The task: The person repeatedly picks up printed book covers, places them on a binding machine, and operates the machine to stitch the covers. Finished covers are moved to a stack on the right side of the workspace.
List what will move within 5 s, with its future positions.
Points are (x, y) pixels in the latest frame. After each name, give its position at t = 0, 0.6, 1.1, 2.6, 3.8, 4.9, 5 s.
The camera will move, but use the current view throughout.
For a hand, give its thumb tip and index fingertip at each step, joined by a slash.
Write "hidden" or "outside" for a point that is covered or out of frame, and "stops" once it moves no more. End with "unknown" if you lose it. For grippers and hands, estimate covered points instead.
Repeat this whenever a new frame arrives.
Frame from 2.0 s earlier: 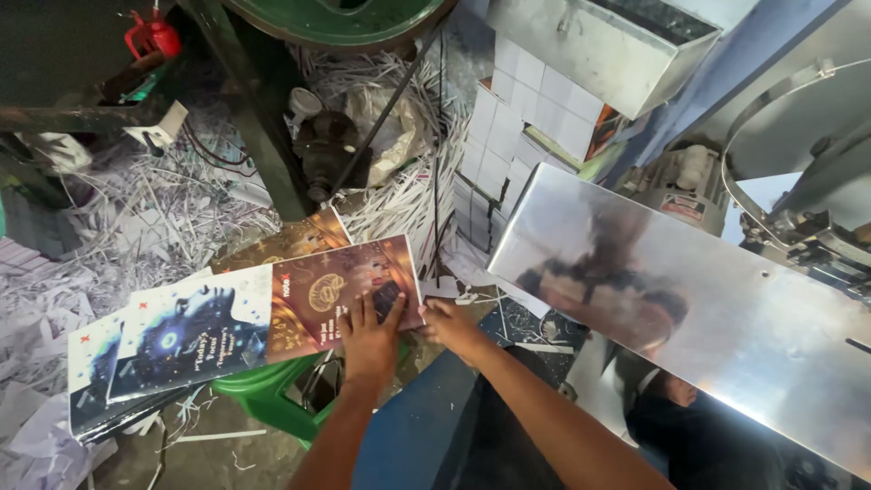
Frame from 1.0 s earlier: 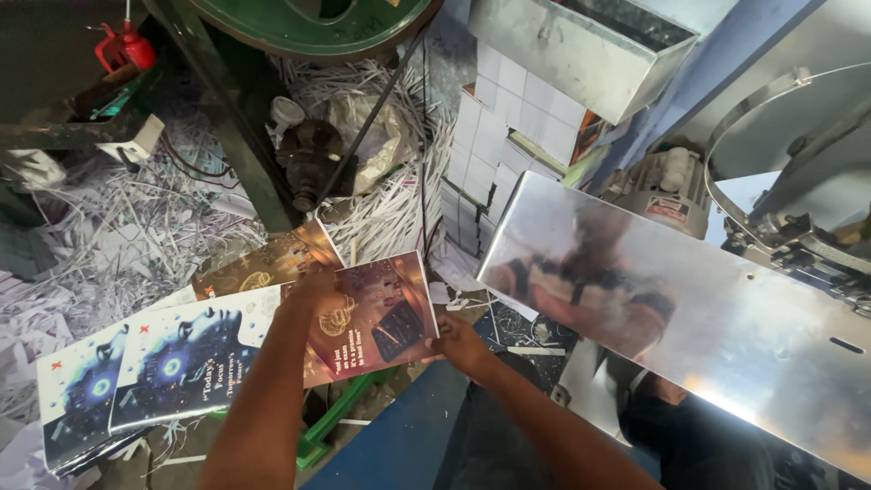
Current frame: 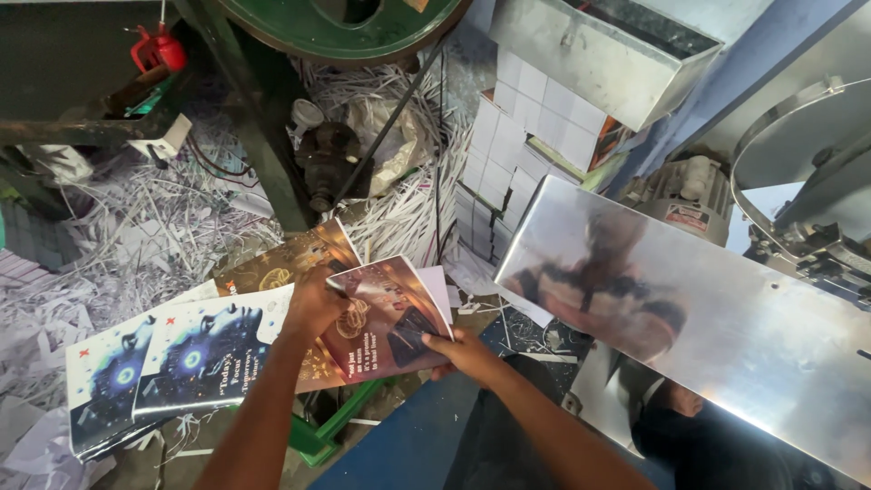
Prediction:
long blue and maroon printed booklet: (293, 338) (314, 340) (322, 342) (293, 298) (408, 178) (563, 259) (573, 265)
left hand: (346, 304)/(333, 272) (260, 311)/(252, 276) (229, 321)/(182, 313) (89, 294)/(75, 292) (226, 72)/(218, 46) (436, 139)/(439, 119) (446, 144)/(450, 125)
right hand: (427, 339)/(423, 342) (456, 341)/(449, 350) (467, 342)/(460, 350) (468, 245)/(470, 257) (649, 219)/(626, 210) (800, 308)/(782, 323) (815, 314)/(797, 332)

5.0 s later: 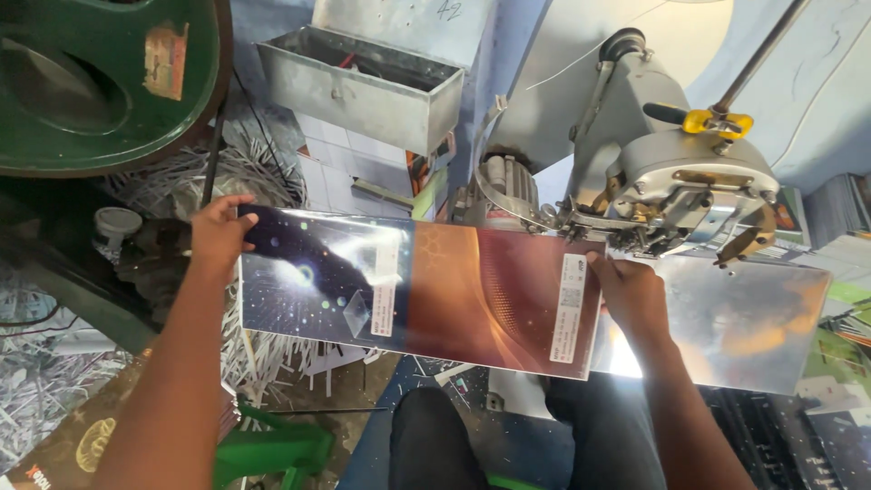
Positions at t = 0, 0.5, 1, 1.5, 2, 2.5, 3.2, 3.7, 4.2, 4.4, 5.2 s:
long blue and maroon printed booklet: (412, 289) (449, 295) (475, 298) (482, 299) (498, 303) (543, 311) (566, 317) (599, 320) (609, 319) (626, 322) (667, 327)
left hand: (256, 219)/(253, 201) (294, 223)/(291, 204) (319, 229)/(317, 211) (326, 228)/(324, 209) (341, 231)/(337, 212) (381, 242)/(373, 221) (405, 246)/(399, 224) (436, 249)/(431, 228) (443, 252)/(430, 244) (454, 263)/(451, 249) (492, 272)/(494, 258)
right hand: (591, 257)/(592, 273) (635, 261)/(640, 295) (660, 275)/(664, 253) (674, 280)/(679, 251) (690, 284)/(693, 255) (741, 286)/(740, 266) (768, 293)/(766, 273) (809, 298)/(806, 277) (799, 294)/(802, 272) (709, 276)/(713, 275) (687, 280)/(696, 260)

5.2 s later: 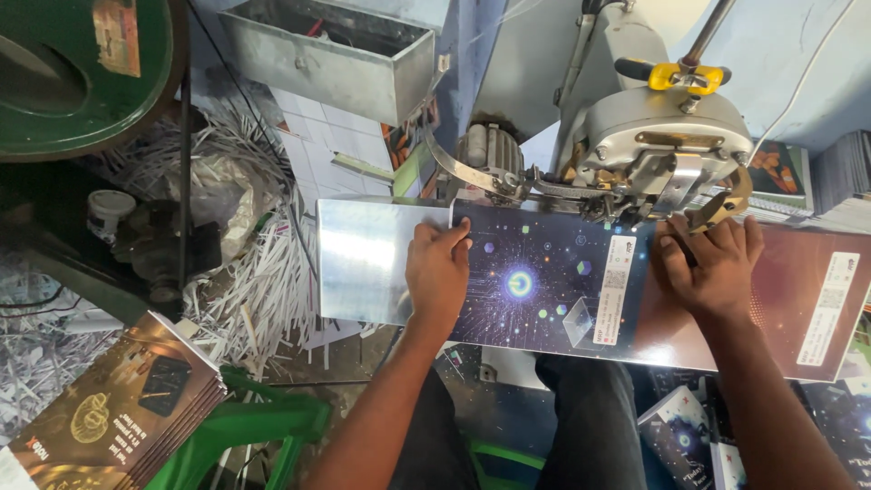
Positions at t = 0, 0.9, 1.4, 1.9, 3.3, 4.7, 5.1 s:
long blue and maroon printed booklet: (642, 293) (697, 297) (710, 299) (768, 306) (805, 309) outside outside
left hand: (466, 240)/(467, 226) (521, 256)/(531, 231) (531, 257)/(542, 232) (561, 263)/(575, 234) (596, 265)/(609, 237) (690, 309)/(712, 289) (694, 313)/(716, 290)
right hand: (667, 246)/(677, 224) (671, 248)/(675, 218) (677, 251)/(689, 224) (649, 259)/(655, 224) (770, 290)/(747, 221) outside outside

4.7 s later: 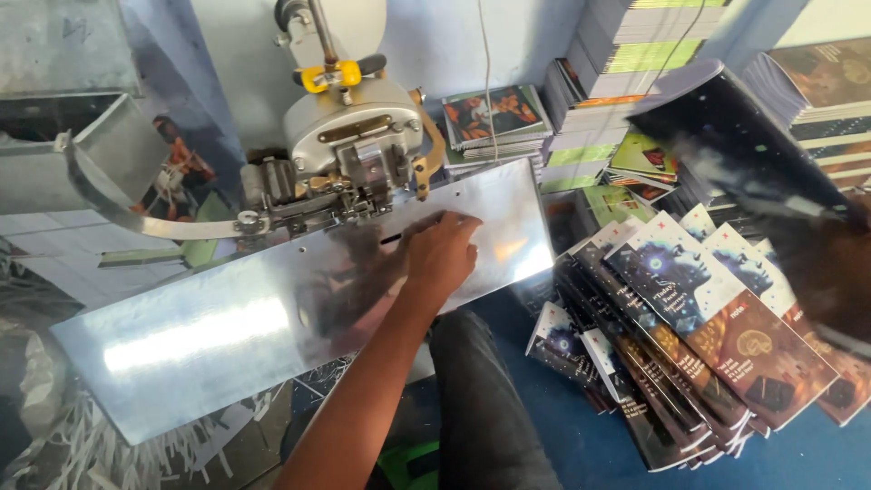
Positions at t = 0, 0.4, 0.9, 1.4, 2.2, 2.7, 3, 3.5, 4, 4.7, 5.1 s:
long blue and maroon printed booklet: (783, 204) (834, 183) (714, 312) (706, 317) (706, 317) (706, 317) hidden hidden hidden hidden hidden
left hand: (472, 248)/(479, 224) (473, 250)/(478, 225) (473, 253)/(479, 227) (467, 248)/(466, 231) (381, 267)/(377, 260) (289, 295)/(288, 296) (240, 314)/(236, 313) (172, 352)/(159, 337) outside/(33, 483) outside outside
right hand: (806, 232)/(799, 215) (795, 255)/(808, 219) (694, 312)/(699, 281) (671, 226)/(688, 195) (471, 225)/(471, 189) (378, 269)/(363, 240) (321, 295)/(303, 272) (234, 306)/(202, 288) (144, 343)/(108, 299) stops

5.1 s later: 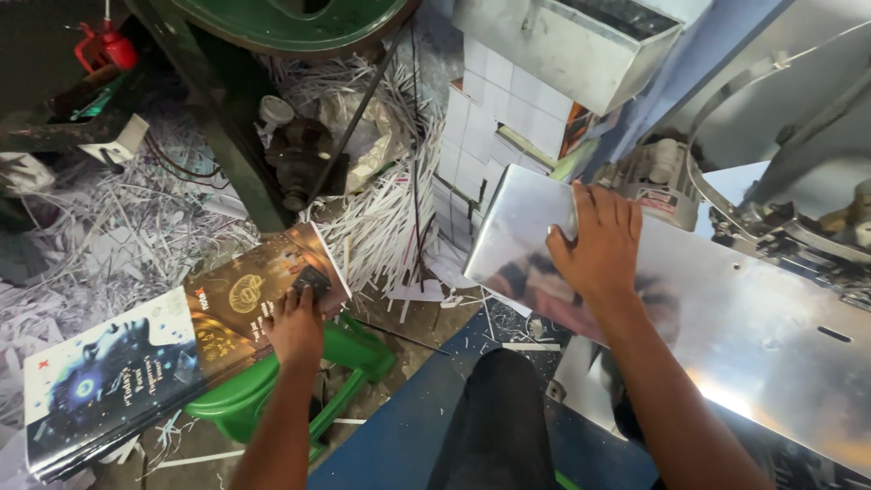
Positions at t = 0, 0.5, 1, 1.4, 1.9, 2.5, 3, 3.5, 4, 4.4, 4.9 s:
long blue and golden-brown printed booklet: (195, 338) (199, 333) (204, 328) (208, 328) (228, 316) (220, 323) (243, 334) (281, 324) (291, 326) (296, 330) (264, 306)
left hand: (318, 311)/(305, 285) (333, 335)/(326, 307) (344, 349)/(340, 314) (326, 308)/(322, 290) (321, 306)/(292, 263) (322, 309)/(284, 276) (322, 308)/(308, 277) (210, 311)/(189, 288) (191, 328)/(139, 302) (187, 359)/(155, 382) (88, 346)/(100, 336)
right hand: (553, 230)/(576, 185) (432, 285)/(433, 247) (370, 319)/(384, 309) (372, 320)/(374, 310) (386, 319)/(385, 308) (390, 327)/(401, 289) (410, 339)/(408, 347) (444, 331)/(441, 341) (448, 329)/(446, 342) (447, 324)/(446, 336) (445, 278)/(440, 291)

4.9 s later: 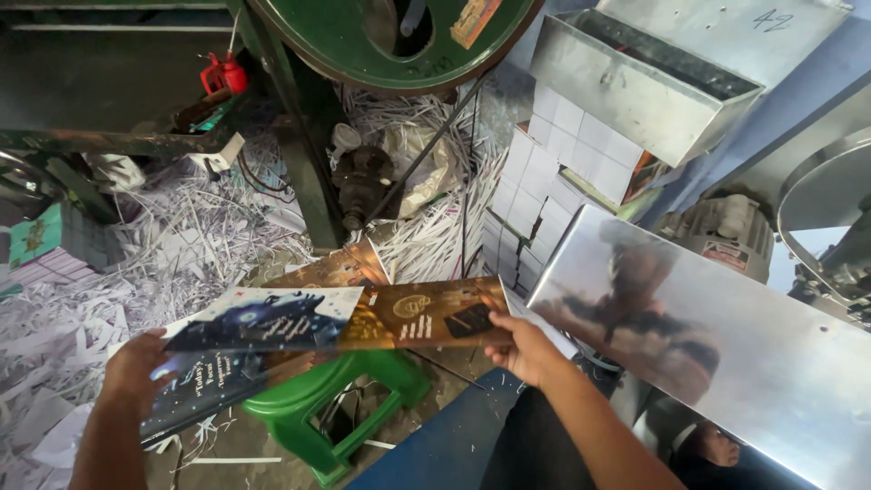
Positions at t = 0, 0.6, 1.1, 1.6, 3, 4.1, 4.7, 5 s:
long blue and golden-brown printed booklet: (351, 317) (348, 303) (335, 271) (439, 219) (615, 295) (684, 337) (687, 347) (692, 350)
left hand: (158, 337)/(168, 328) (164, 281)/(160, 263) (124, 200)/(125, 178) (268, 119)/(267, 94) (489, 172)/(498, 155) (537, 202)/(546, 185) (541, 207)/(551, 188) (547, 212)/(558, 191)
right hand: (495, 311)/(488, 324) (521, 273)/(513, 282) (549, 275)/(534, 278) (670, 277)/(657, 266) outside/(866, 392) outside outside outside

